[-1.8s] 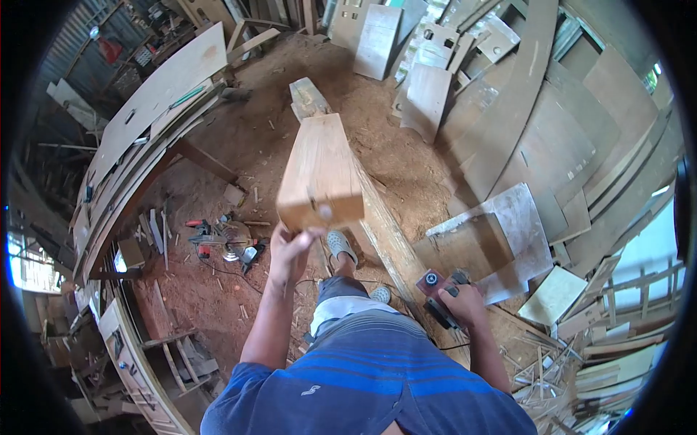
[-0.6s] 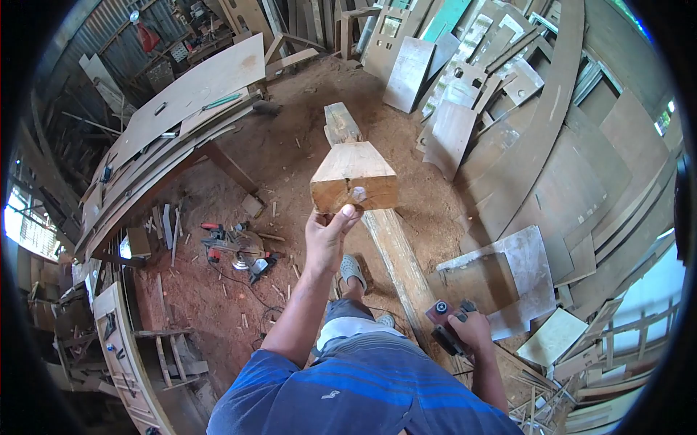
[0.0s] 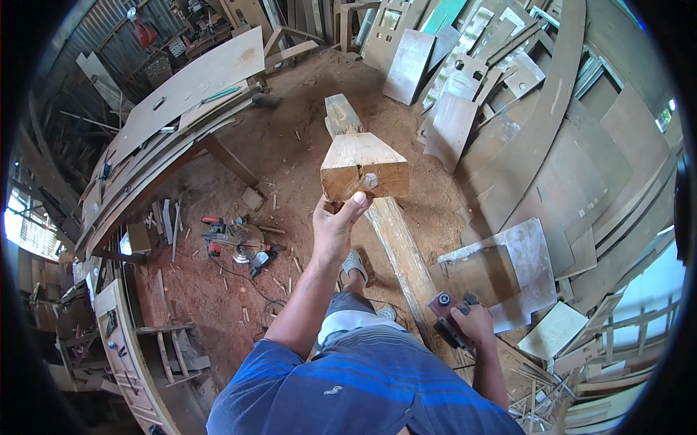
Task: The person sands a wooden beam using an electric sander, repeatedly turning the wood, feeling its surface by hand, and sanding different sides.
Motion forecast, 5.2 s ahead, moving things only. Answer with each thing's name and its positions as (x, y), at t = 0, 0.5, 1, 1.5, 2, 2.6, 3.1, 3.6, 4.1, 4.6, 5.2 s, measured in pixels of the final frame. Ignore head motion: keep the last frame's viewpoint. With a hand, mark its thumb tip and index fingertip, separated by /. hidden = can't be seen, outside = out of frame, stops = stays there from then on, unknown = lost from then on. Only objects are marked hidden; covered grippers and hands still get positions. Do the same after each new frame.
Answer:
short thick wooden beam: (364, 164) (362, 166) (362, 200) (375, 213) stops
red electric planer-style sander: (453, 319) (452, 320) (453, 321) (451, 336) (449, 334) (438, 299) (431, 274) (416, 238) (391, 179) (376, 152) (364, 130)
left hand: (358, 195)/(352, 183) (355, 198)/(351, 185) (326, 226)/(347, 231) (386, 268)/(390, 267) (395, 257)/(397, 264) (417, 260)/(422, 234) (366, 187)/(352, 173) (362, 188)/(359, 176) (358, 192)/(353, 180) (359, 194)/(351, 182) (359, 190)/(348, 182)
right hand: (455, 311)/(463, 315) (455, 312)/(461, 313) (456, 327)/(461, 324) (457, 345)/(461, 339) (456, 340)/(456, 347) (439, 316)/(448, 311) (434, 288)/(438, 281) (420, 249)/(424, 247) (393, 181)/(399, 183) (377, 150)/(382, 154) (362, 120)/(369, 127)

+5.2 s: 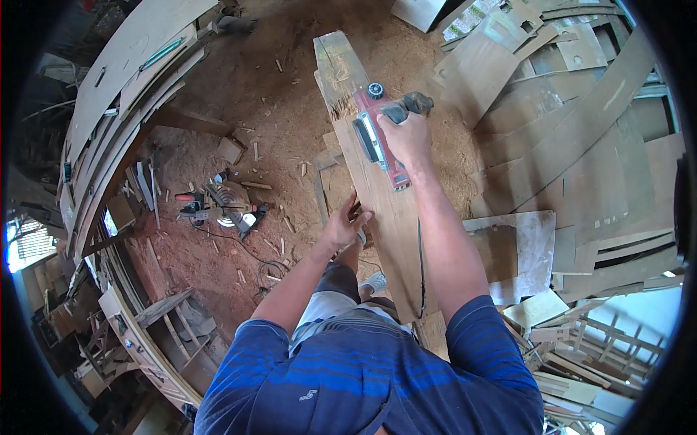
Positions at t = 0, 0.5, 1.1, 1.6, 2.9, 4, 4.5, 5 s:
red electric planer-style sander: (383, 133) (375, 109) (477, 289) (441, 359) (421, 273) (373, 146) (362, 115) (460, 216)
left hand: (369, 214)/(351, 190) (370, 214)/(353, 190) (411, 234)/(406, 196) (411, 241)/(404, 205) (366, 227)/(371, 213) (376, 232)/(364, 211) (377, 230)/(367, 211) (379, 233)/(364, 198)
right hand: (382, 117)/(392, 124) (368, 85)/(380, 98) (489, 312)/(476, 316) (447, 372)/(443, 371) (433, 282)/(431, 279) (385, 125)/(388, 140) (371, 83)/(374, 107) (471, 248)/(470, 248)

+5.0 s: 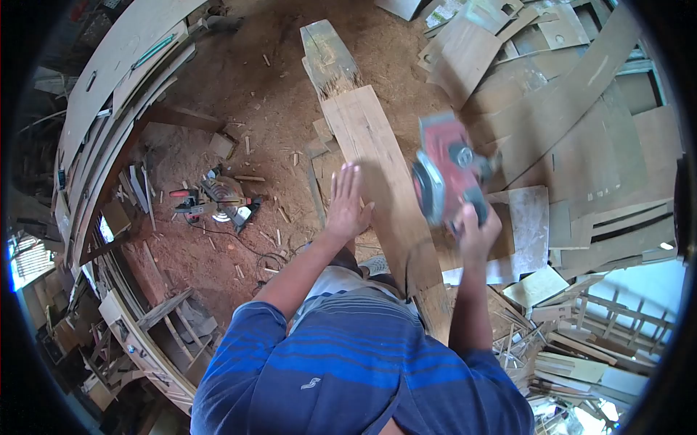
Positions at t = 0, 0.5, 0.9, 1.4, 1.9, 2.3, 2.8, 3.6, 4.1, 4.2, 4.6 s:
red electric planer-style sander: (450, 174) (470, 324) (443, 340) (430, 327) (408, 289) (386, 239) (344, 162) (307, 73) (383, 85) (440, 165) (487, 327)
left hand: (373, 202)/(356, 168) (419, 255)/(428, 223) (362, 194)/(343, 184) (354, 205)/(370, 214) (340, 201)/(369, 213) (342, 206)/(367, 213) (357, 217)/(367, 213) (376, 222)/(369, 213) (376, 223)/(368, 211) (380, 225)/(364, 203) (402, 241)/(395, 206)
right hand: (463, 204)/(463, 205) (462, 335)/(466, 332) (430, 347)/(436, 344) (419, 325)/(426, 319) (406, 283)/(414, 278) (393, 241)/(401, 239) (363, 176)/(375, 182) (325, 90)/(341, 100) (360, 107)/(368, 107) (427, 184)/(431, 175) (485, 336)/(485, 334)

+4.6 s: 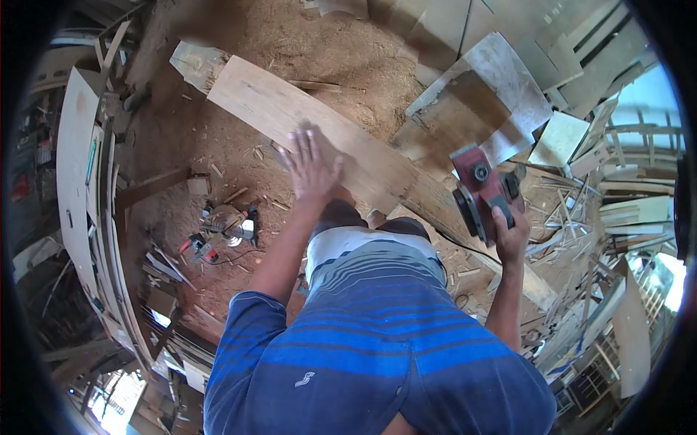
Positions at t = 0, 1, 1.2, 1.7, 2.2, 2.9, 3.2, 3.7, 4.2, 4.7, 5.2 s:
short thick wooden beam: (310, 133) (310, 133) (310, 133) (310, 133) (312, 127) (349, 155) (322, 183) (279, 199) (274, 192) (286, 169) (313, 188)
red electric planer-style sander: (482, 196) (485, 245) (484, 245) (484, 247) (487, 250) (500, 252) stops
left hand: (340, 157)/(308, 130) (230, 75)/(201, 81) (270, 69)/(244, 59) (242, 104)/(212, 113) (330, 144)/(314, 146) (364, 190)/(356, 177) (317, 200)/(357, 179) (228, 253)/(259, 191) (226, 260)/(263, 187) (234, 223)/(266, 156) (267, 224)/(289, 175)
right hand: (495, 210)/(497, 208) (493, 246)/(495, 241) (489, 249)/(495, 242) (495, 252)/(500, 247) (499, 254)/(505, 252) (423, 241)/(428, 206) (390, 319)/(392, 258) (289, 379)/(281, 248) (293, 376)/(290, 242) (307, 356)/(308, 209) (352, 336)/(367, 208)

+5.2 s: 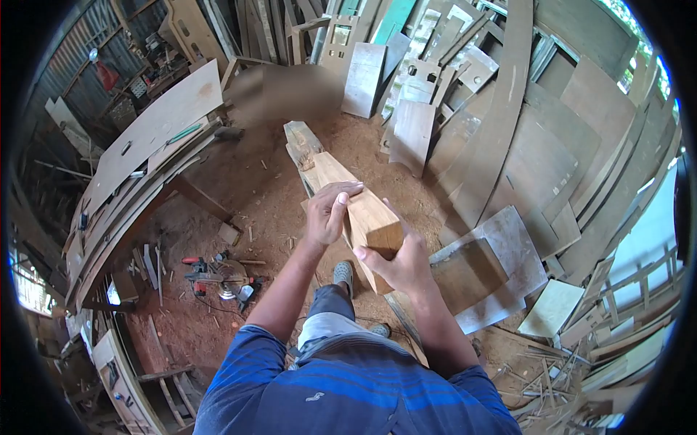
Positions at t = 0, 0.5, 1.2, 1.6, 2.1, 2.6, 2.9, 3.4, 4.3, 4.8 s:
short thick wooden beam: (357, 215) (360, 204) (339, 184) (371, 223) (371, 239) (355, 223) (338, 224) (350, 228) (353, 228) (358, 229)
red electric planer-style sander: (477, 350) (477, 350) (477, 350) (477, 350) (477, 350) (477, 350) (477, 350) (477, 350) (456, 358) (427, 312)
left hand: (345, 193)/(359, 188) (321, 152)/(318, 157) (316, 155)/(334, 163) (341, 179)/(342, 184) (349, 200)/(346, 202) (340, 190)/(337, 190) (318, 201)/(323, 204) (333, 208)/(335, 217) (373, 258)/(368, 264) (364, 253)/(361, 261)
right hand: (357, 251)/(387, 204) (379, 227)/(397, 180) (333, 200)/(371, 160) (411, 272)/(427, 232) (409, 315)/(423, 293) (381, 295)/(399, 271) (364, 302)/(385, 270) (374, 301)/(397, 269) (467, 362)/(464, 368) (432, 330)/(439, 324)

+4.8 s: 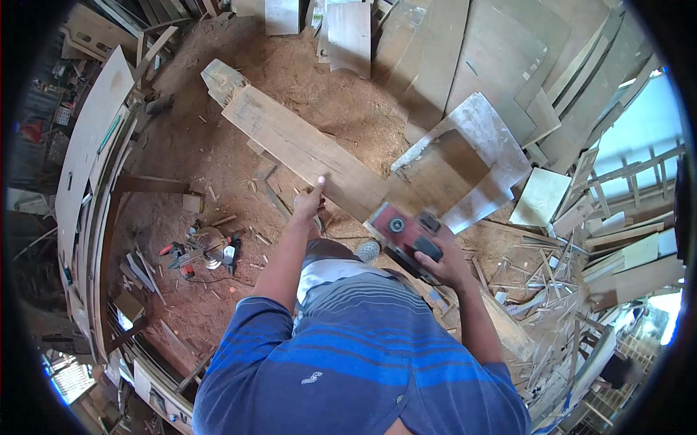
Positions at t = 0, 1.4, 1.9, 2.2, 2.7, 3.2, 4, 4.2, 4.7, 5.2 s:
red electric planer-style sander: (407, 238) (314, 172) (264, 133) (245, 117) (225, 96) (321, 138) (387, 212) (369, 194) (316, 151) (266, 116)
left hand: (320, 180)/(321, 188) (253, 215)/(250, 217) (245, 184)/(242, 188) (241, 172)/(240, 174) (244, 174)/(244, 178) (261, 136)/(263, 141) (262, 138)/(261, 136) (258, 140)/(259, 137) (255, 156)/(255, 139) (264, 151)/(255, 143)
right hand: (418, 258)/(425, 246) (307, 174)/(325, 173) (251, 128)/(268, 125) (228, 112)/(242, 109) (202, 90)/(221, 95) (320, 128)/(323, 141) (399, 209)/(403, 218) (377, 185)/(381, 195) (310, 134)/(319, 144) (256, 95)/(268, 104)

